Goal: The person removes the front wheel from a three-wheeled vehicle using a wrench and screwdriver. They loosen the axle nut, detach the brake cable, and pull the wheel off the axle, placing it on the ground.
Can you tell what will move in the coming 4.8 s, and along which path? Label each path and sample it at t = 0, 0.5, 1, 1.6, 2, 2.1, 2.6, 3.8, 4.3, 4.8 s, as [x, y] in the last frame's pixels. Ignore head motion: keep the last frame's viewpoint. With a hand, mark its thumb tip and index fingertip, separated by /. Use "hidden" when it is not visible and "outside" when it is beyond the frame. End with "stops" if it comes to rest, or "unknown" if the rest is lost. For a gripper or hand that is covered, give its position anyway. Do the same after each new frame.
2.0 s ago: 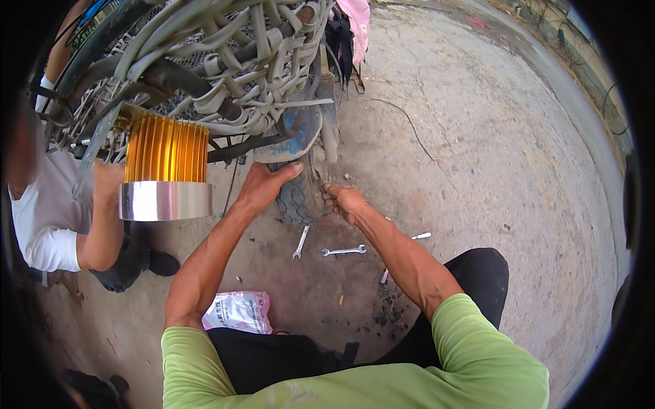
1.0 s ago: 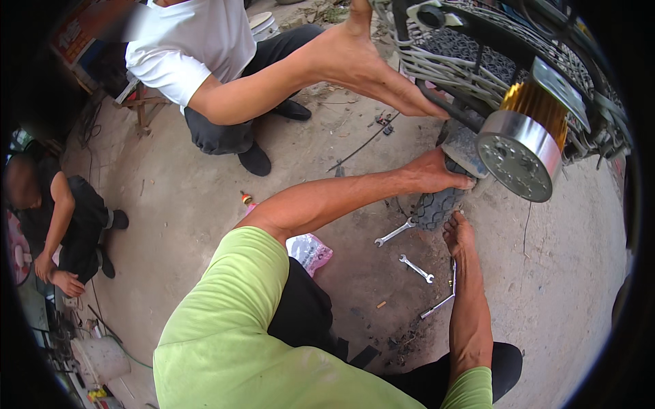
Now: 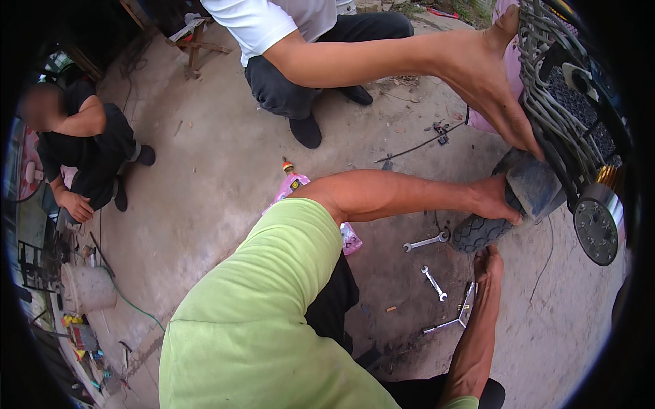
left hand: [516, 217]/[518, 185] [518, 221]/[518, 191] [517, 222]/[518, 195] [509, 212]/[506, 184] [493, 268]/[522, 258] [505, 252]/[528, 248] [493, 219]/[512, 217] [495, 220]/[504, 213] stops
right hand: [490, 235]/[488, 240] [491, 240]/[490, 242] [487, 240]/[487, 241] [482, 232]/[476, 231] [480, 232]/[473, 230] [479, 231]/[473, 229] [480, 229]/[469, 222] [482, 234]/[471, 231] [479, 231]/[468, 226] [476, 230]/[468, 228]

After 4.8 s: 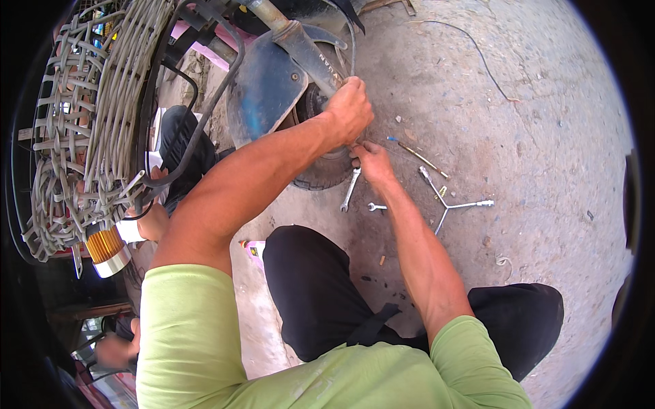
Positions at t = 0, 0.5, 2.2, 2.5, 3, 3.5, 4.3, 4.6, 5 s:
left hand: [347, 126]/[346, 112] [350, 126]/[349, 113] [355, 123]/[352, 114] stops

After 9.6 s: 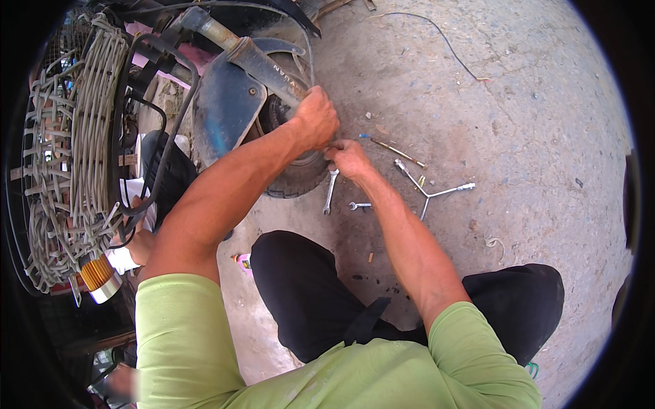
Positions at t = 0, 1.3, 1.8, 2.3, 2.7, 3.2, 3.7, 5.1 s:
small metal brake cable nut: [330, 148] [339, 153] [343, 149] [344, 148] [343, 146] [345, 152] [351, 146] [353, 149]
left hand: [320, 131]/[317, 123] [334, 143]/[324, 144] [332, 143]/[325, 144] [331, 143]/[324, 144] [331, 142]/[323, 143] [333, 146]/[326, 146] [343, 138]/[336, 136] [342, 142]/[336, 139]
right hand: [326, 150]/[325, 149] [335, 147]/[330, 154] [330, 155]/[331, 155] [331, 153]/[335, 154] [332, 151]/[332, 150] [336, 155]/[340, 152] stops

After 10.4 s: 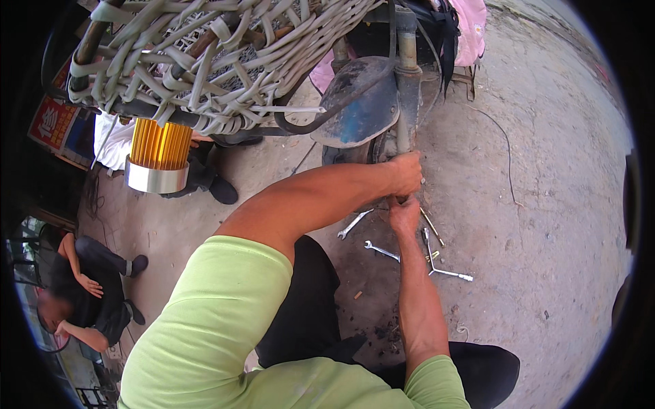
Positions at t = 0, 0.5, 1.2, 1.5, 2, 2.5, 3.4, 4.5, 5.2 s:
left hand: [403, 188]/[401, 184] [402, 188]/[399, 183] [399, 185]/[394, 182] [398, 184]/[392, 182] [401, 184]/[397, 179] [404, 185]/[397, 182] [406, 187]/[404, 182] [398, 184]/[391, 180] [394, 180]/[390, 177]

